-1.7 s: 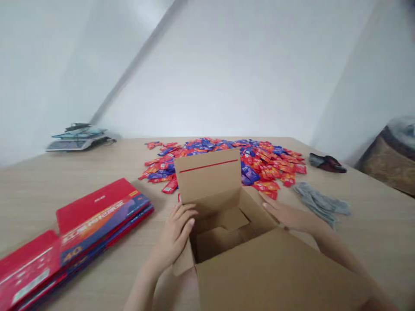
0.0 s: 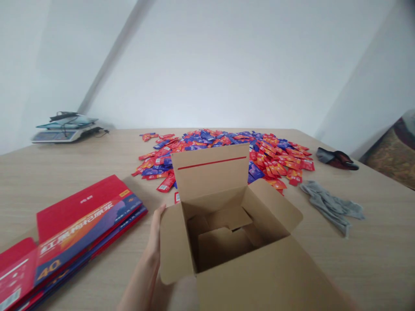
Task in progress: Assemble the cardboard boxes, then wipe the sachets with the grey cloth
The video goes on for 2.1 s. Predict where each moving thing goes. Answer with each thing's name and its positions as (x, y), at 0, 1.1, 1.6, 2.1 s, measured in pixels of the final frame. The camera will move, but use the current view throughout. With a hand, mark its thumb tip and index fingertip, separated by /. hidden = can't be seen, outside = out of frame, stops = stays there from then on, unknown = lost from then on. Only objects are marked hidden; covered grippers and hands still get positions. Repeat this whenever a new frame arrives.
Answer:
red and brown cardboard box: (230, 233) (221, 233) (216, 232) (213, 221)
left hand: (172, 207)/(182, 216) (231, 284)/(223, 266) (239, 297)/(216, 277) (221, 268)/(212, 264)

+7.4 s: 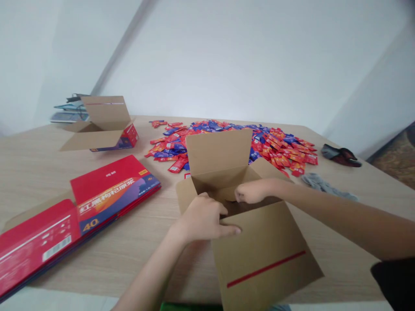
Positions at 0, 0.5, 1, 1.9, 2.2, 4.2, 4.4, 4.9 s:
red and brown cardboard box: (237, 203) (229, 200) (237, 205) (104, 135) (54, 110) (112, 129) stops
red and brown cardboard box: (81, 212) (81, 212) (81, 212) (81, 212) (81, 212) (108, 185) (188, 184) (222, 210)
left hand: (241, 234)/(220, 226) (235, 235)/(224, 234) (246, 249)/(230, 235) (105, 183)/(118, 175) (124, 207)/(131, 197) (27, 209)/(33, 211) (133, 181)/(150, 176) (177, 175)/(184, 171)

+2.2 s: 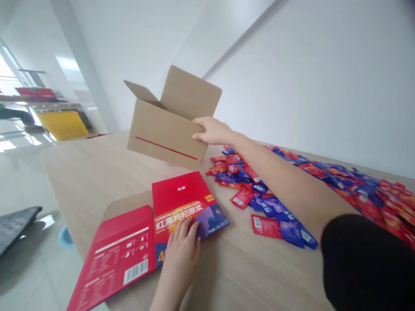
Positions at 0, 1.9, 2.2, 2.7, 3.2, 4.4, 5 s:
red and brown cardboard box: (172, 123) (190, 140) stops
red and brown cardboard box: (154, 232) (203, 217) (310, 264) outside outside outside outside
left hand: (196, 235)/(201, 222) (140, 219)/(139, 218) (234, 226)/(240, 216) (304, 248)/(286, 227) (313, 285)/(320, 292) (268, 229)/(269, 222) (269, 246)/(301, 267)
right hand: (194, 139)/(191, 131) (261, 198)/(258, 181) (398, 290)/(376, 242) outside unknown

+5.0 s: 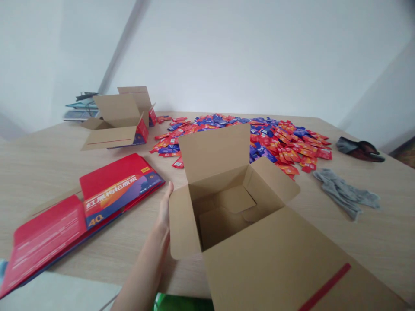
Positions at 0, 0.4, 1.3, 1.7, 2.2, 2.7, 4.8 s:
red and brown cardboard box: (233, 212) (229, 210) (233, 206) (232, 209) (208, 184) (57, 122) (29, 154)
red and brown cardboard box: (86, 206) (86, 206) (86, 206) (86, 206) (86, 206) (86, 206) (110, 176)
left hand: (176, 183)/(197, 187) (150, 171)/(159, 169) (230, 256)/(220, 239) (232, 257)/(218, 236) (186, 216)/(185, 224) (97, 205)/(99, 194) unknown

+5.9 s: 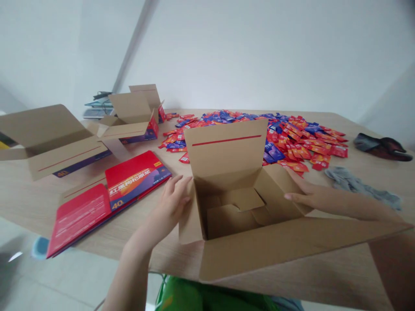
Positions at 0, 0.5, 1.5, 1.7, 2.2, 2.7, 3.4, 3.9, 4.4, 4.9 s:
red and brown cardboard box: (237, 203) (235, 199) (248, 206) (250, 201) (250, 199) (248, 194) (59, 140) (4, 154) (1, 150) (49, 148)
stack of flat red cartons: (108, 194) (108, 194) (108, 194) (108, 194) (108, 194) (108, 194) (108, 194) (122, 207) (129, 212) (159, 212)
left hand: (186, 195)/(192, 178) (208, 204)/(205, 215) (216, 200)/(209, 208) (214, 200)/(209, 208) (230, 214)/(220, 217) (245, 239)/(226, 233) (88, 179)/(91, 185) (40, 187)/(47, 194) (33, 179)/(38, 186) (64, 170)/(69, 173)
right hand: (285, 191)/(280, 167) (279, 199)/(274, 179) (255, 209)/(260, 217) (250, 215)/(255, 219) (255, 219)/(255, 223) (279, 230)/(267, 212) (163, 120)/(156, 117) unknown

